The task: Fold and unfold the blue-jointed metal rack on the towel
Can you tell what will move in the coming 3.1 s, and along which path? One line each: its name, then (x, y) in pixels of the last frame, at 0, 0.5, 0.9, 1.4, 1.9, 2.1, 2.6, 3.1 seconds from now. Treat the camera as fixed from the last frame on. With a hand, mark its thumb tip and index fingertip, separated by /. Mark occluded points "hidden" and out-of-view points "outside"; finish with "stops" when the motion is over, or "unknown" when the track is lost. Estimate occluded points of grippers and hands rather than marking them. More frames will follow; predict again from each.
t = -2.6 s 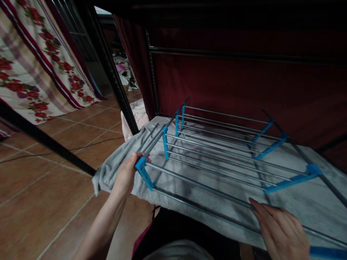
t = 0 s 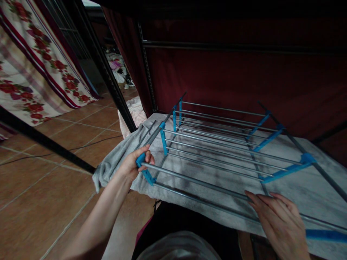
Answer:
metal rack with blue joints: (219, 157) (218, 157) (218, 157) (219, 148) (224, 141) (218, 140) (221, 137) (220, 137)
right hand: (256, 206)/(246, 196) (255, 206)/(245, 196) (254, 206)/(246, 195) (295, 209)/(294, 190) outside (329, 161)/(314, 159) (310, 156)/(298, 160) (307, 155)/(291, 156)

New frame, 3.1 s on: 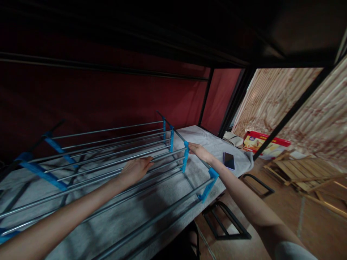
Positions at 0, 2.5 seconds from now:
metal rack with blue joints: (124, 166) (114, 192)
left hand: (152, 163)/(152, 161) outside
right hand: (187, 145)/(183, 149) (188, 157)/(184, 148)

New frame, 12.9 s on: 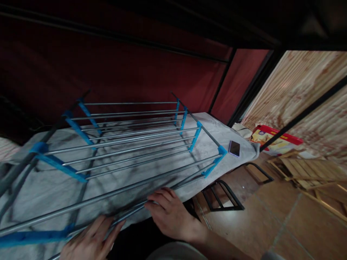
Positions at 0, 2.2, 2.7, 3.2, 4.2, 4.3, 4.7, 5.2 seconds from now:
loose metal rod: (136, 209) (153, 193) (158, 185) stops
right hand: (152, 215)/(144, 208) (114, 215)/(110, 212) (117, 207)/(116, 205) (119, 207)/(112, 201) stops

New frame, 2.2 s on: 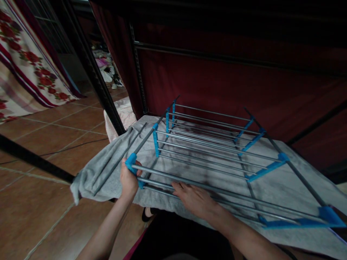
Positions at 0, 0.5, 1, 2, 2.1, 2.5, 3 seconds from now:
loose metal rod: (209, 199) (216, 196) stops
right hand: (177, 194)/(173, 189) (181, 190)/(177, 187) (180, 191)/(175, 182) stops

